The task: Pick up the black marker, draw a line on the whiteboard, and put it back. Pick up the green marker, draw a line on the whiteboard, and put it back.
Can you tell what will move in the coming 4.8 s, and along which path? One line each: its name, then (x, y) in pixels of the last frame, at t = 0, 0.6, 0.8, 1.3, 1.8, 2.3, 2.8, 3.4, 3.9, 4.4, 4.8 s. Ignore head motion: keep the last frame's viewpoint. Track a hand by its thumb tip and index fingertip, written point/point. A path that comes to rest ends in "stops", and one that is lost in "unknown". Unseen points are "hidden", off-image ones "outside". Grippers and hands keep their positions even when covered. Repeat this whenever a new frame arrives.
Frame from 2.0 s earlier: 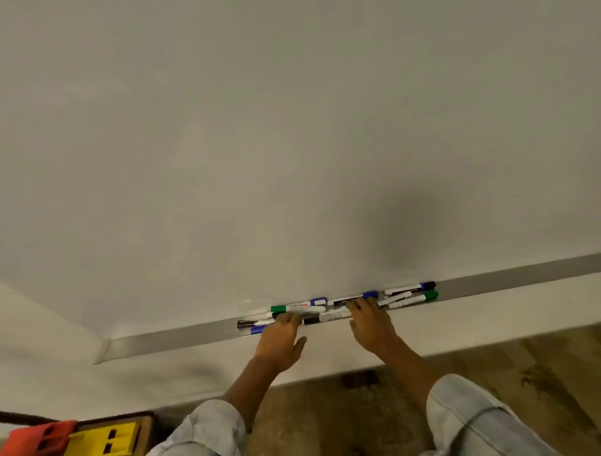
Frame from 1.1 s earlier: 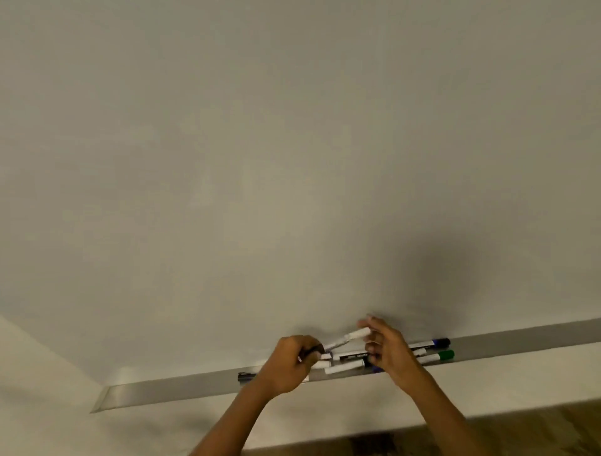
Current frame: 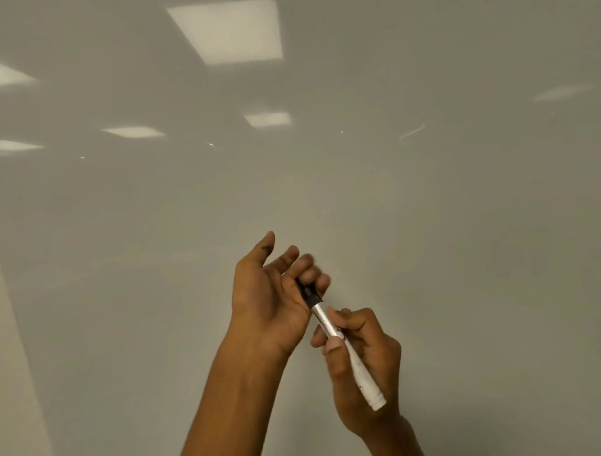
black marker with silver-white barrel: (341, 345) (388, 290) (334, 241) (391, 225) (408, 318) (422, 336) (502, 412) outside outside hidden hidden
black marker cap: (306, 291) (207, 218) (238, 227) (273, 224) (343, 255) (377, 287) (455, 371) outside hidden hidden hidden
left hand: (279, 236)/(299, 253) (165, 169)/(177, 184) (227, 234)/(207, 219) (270, 221)/(269, 215) (337, 249)/(338, 245) (371, 275)/(377, 281) (443, 354)/(449, 360) outside outside outside outside
right hand: (334, 325)/(324, 321) (377, 270)/(370, 251) (334, 221)/(335, 225) (386, 210)/(382, 207) (399, 296)/(381, 284) (417, 313)/(398, 307) (501, 399)/(487, 399) outside unknown

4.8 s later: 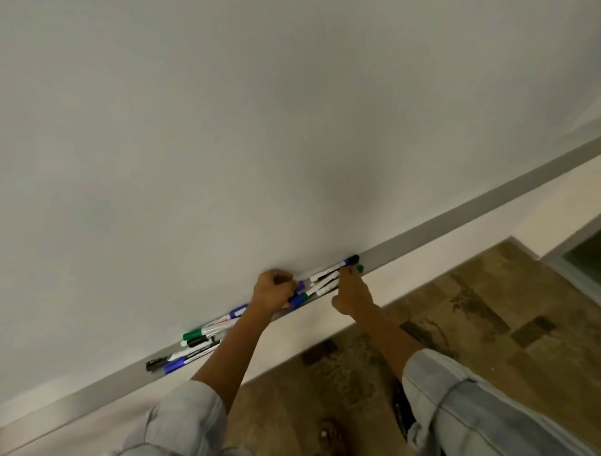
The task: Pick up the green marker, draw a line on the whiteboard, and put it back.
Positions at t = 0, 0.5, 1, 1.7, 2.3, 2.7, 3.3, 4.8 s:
green marker with white barrel: (338, 282) (350, 256) (210, 100) hidden hidden hidden hidden (524, 424)
green marker cap: (360, 269) (317, 221) (203, 90) hidden hidden outside outside (482, 381)
left hand: (296, 285)/(292, 281) (299, 263)/(305, 271) (121, 15)/(203, 35) unknown
right hand: (333, 297)/(342, 271) (338, 236)/(334, 260) (207, 66)/(140, 50) unknown

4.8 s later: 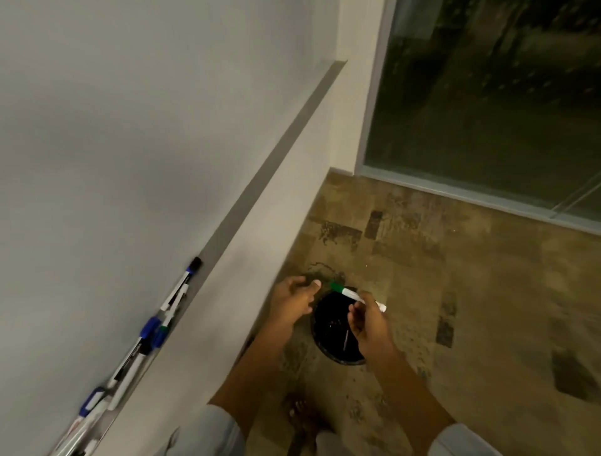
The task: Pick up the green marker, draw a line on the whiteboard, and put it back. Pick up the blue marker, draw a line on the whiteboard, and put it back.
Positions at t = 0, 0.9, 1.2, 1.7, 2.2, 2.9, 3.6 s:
green-tipped marker with blue cap: (171, 314) (171, 314) (168, 322) outside hidden hidden hidden
blue marker cap: (159, 337) (159, 337) (155, 345) outside hidden hidden hidden
left hand: (319, 282)/(309, 282) (146, 337)/(152, 334) (103, 365)/(110, 362) outside unknown
right hand: (355, 292)/(352, 303) (171, 316)/(181, 314) (153, 316)/(176, 312) outside unknown

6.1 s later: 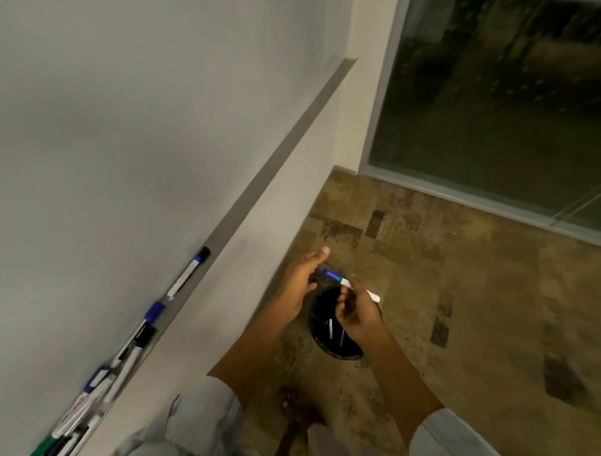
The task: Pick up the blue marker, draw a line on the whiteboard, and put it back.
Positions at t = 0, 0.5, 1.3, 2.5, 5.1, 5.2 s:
blue-tipped marker with black cap: (188, 273) (188, 273) (182, 285) hidden (223, 171) (286, 196)
black marker cap: (204, 254) (204, 254) hidden hidden (128, 107) (219, 151)
left hand: (331, 248)/(326, 254) (269, 234)/(281, 249) (64, 342)/(94, 337) unknown
right hand: (348, 276)/(341, 287) (336, 272)/(324, 274) (193, 277)/(188, 272) unknown

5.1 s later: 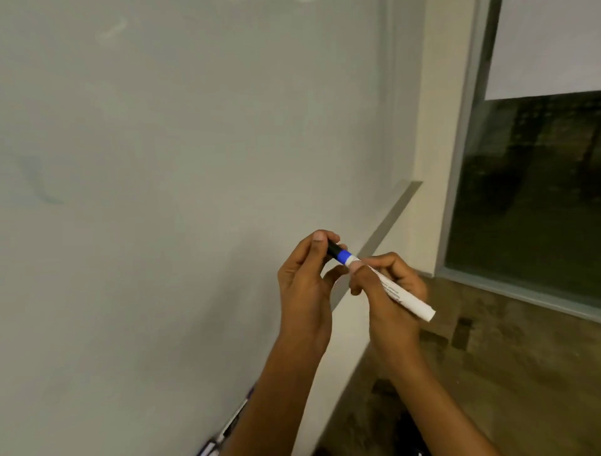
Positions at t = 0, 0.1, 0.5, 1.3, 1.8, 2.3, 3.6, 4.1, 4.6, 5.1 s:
blue-tipped marker with black cap: (377, 279) (399, 295) (452, 375) (436, 432) hidden hidden hidden hidden hidden hidden
blue marker with black label: (243, 413) (243, 413) (243, 413) (243, 413) (243, 413) (249, 415) outside outside outside outside
black marker cap: (333, 249) (361, 267) (431, 356) hidden hidden hidden hidden hidden hidden hidden
blue marker cap: (257, 395) (257, 395) (257, 395) (257, 395) (257, 395) hidden outside outside outside hidden
left hand: (322, 239)/(339, 238) (354, 257)/(366, 258) (424, 354)/(426, 347) (429, 374)/(429, 371) (287, 379)/(291, 377) outside outside unknown

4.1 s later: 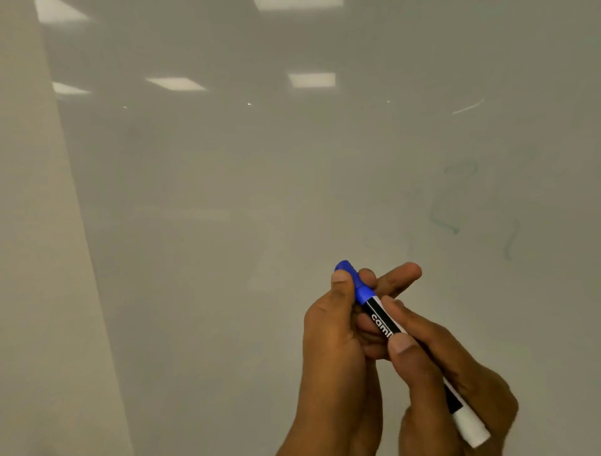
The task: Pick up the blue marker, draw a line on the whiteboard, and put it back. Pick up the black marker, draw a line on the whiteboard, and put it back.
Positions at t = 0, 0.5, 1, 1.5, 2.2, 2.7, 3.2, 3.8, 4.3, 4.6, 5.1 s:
blue marker with black label: (371, 330) (355, 302) (342, 280) (366, 247) (347, 368) (282, 393) (264, 425) outside outside stops
blue marker cap: (318, 276) (288, 245) (258, 215) (270, 211) (284, 305) (256, 357) (239, 412) outside outside stops

